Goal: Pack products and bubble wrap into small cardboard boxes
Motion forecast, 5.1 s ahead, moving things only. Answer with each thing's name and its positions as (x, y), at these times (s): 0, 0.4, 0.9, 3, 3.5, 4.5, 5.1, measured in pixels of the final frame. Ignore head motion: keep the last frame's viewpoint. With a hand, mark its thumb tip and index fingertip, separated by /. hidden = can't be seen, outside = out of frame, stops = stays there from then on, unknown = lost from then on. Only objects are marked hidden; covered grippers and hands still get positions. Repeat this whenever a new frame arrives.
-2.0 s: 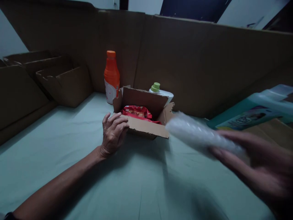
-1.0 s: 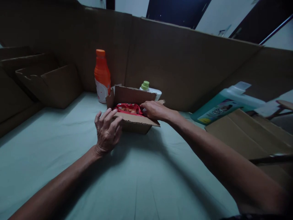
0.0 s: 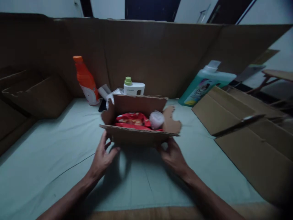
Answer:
small cardboard box with red snack packet: (139, 124) (169, 128) (209, 121) hidden (204, 113) stops
small cardboard box with clear and red snack packet: (39, 97) hidden hidden (47, 107) (100, 135) (91, 131) (86, 131)
long bubble wrap strip: hidden (116, 100) (116, 100) (116, 100) (116, 100) (120, 93) (176, 143)
left hand: (119, 144)/(111, 127) (147, 135)/(141, 121) (193, 138)/(184, 121) (35, 114)/(35, 118) (75, 165)/(66, 144) (77, 150)/(75, 146) (77, 150)/(73, 145)
right hand: (156, 142)/(157, 136) (181, 148)/(181, 138) (202, 149)/(208, 137) unknown

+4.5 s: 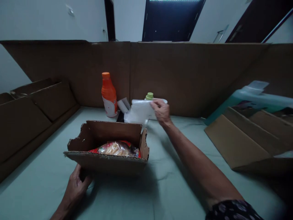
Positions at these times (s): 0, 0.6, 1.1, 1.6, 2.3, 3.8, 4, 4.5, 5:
small cardboard box with clear and red snack packet: (109, 150) (105, 151) (118, 147) (136, 129) (136, 130) (137, 132) stops
long bubble wrap strip: (142, 110) (215, 185) (221, 186) (221, 186) (221, 186) outside (143, 206) (130, 203) outside
folded bubble wrap piece: hidden (172, 163) (172, 163) (164, 153) (165, 135) stops
left hand: (92, 171)/(90, 164) (92, 172)/(88, 163) (106, 166)/(100, 155) (120, 149)/(116, 137) (118, 150)/(116, 136) (99, 202)/(96, 175) outside/(134, 203) (90, 193)/(89, 184) (122, 167)/(126, 155)
right hand: (151, 104)/(149, 105) (231, 183)/(240, 193) (146, 171)/(145, 151) (167, 164)/(166, 157) unknown

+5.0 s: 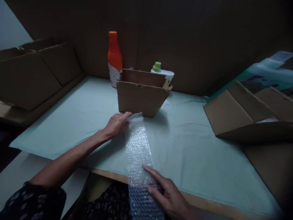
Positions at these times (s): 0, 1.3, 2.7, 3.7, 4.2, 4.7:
long bubble wrap strip: (140, 162) (135, 140) (137, 146) (153, 160) (177, 93) (145, 102)
left hand: (126, 123)/(130, 115) (130, 167)/(134, 153) (130, 146)/(130, 134) (137, 121)/(140, 106) (125, 104)/(128, 101) (125, 103)/(128, 99)

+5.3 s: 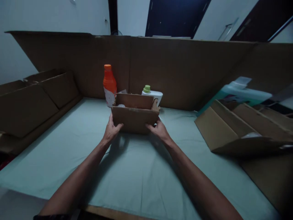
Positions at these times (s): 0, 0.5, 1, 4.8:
small cardboard box with clear and red snack packet: (136, 115) (136, 137) (143, 142) (277, 184)
small cardboard box with white carton: (25, 110) (25, 110) hidden (122, 133)
left hand: (122, 123)/(117, 111) (120, 149)/(115, 136) (135, 154)/(127, 137) (107, 145)/(108, 138)
right hand: (147, 124)/(149, 116) (158, 160)/(162, 146) (177, 187)/(185, 149) unknown

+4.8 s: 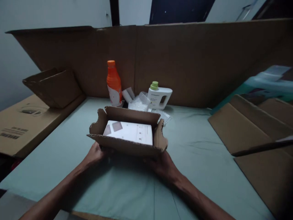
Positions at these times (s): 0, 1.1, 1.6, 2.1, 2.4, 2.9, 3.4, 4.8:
small cardboard box with white carton: (128, 136) (127, 129) (129, 130) (142, 121) (141, 118) (140, 119) (141, 118) (151, 119)
bubble wrap strip: (140, 103) (181, 133) (189, 150) (189, 150) (189, 150) (179, 158) (183, 172) (183, 172)
left hand: (113, 150)/(113, 140) (113, 142)/(110, 139) (114, 143)/(110, 139) (127, 134)/(121, 130) (128, 134)/(123, 131) (127, 133)/(124, 132) (127, 134)/(124, 132) (127, 132)/(127, 129)

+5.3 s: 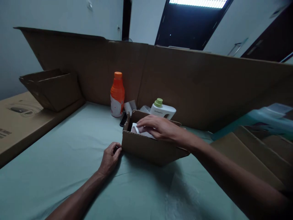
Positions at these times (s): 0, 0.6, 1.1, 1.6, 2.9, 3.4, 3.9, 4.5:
folded bubble wrap piece: hidden hidden hidden hidden hidden (175, 142) (201, 150) outside
small cardboard box with white carton: (151, 144) (151, 144) (150, 139) stops
white product carton: (142, 131) (155, 129) stops
bubble wrap strip: (183, 199) (183, 199) (183, 199) (183, 199) outside (144, 219) (145, 210) (147, 195)
left hand: (121, 148)/(122, 150) (122, 147)/(121, 147) (124, 148)/(124, 142) (122, 177)/(119, 164) outside outside/(117, 203) unknown
right hand: (145, 129)/(135, 130) (162, 124)/(159, 126) (164, 155)/(162, 147) (188, 170)/(182, 166) (205, 204)/(206, 202) (175, 146)/(170, 137) (207, 156)/(202, 153) outside

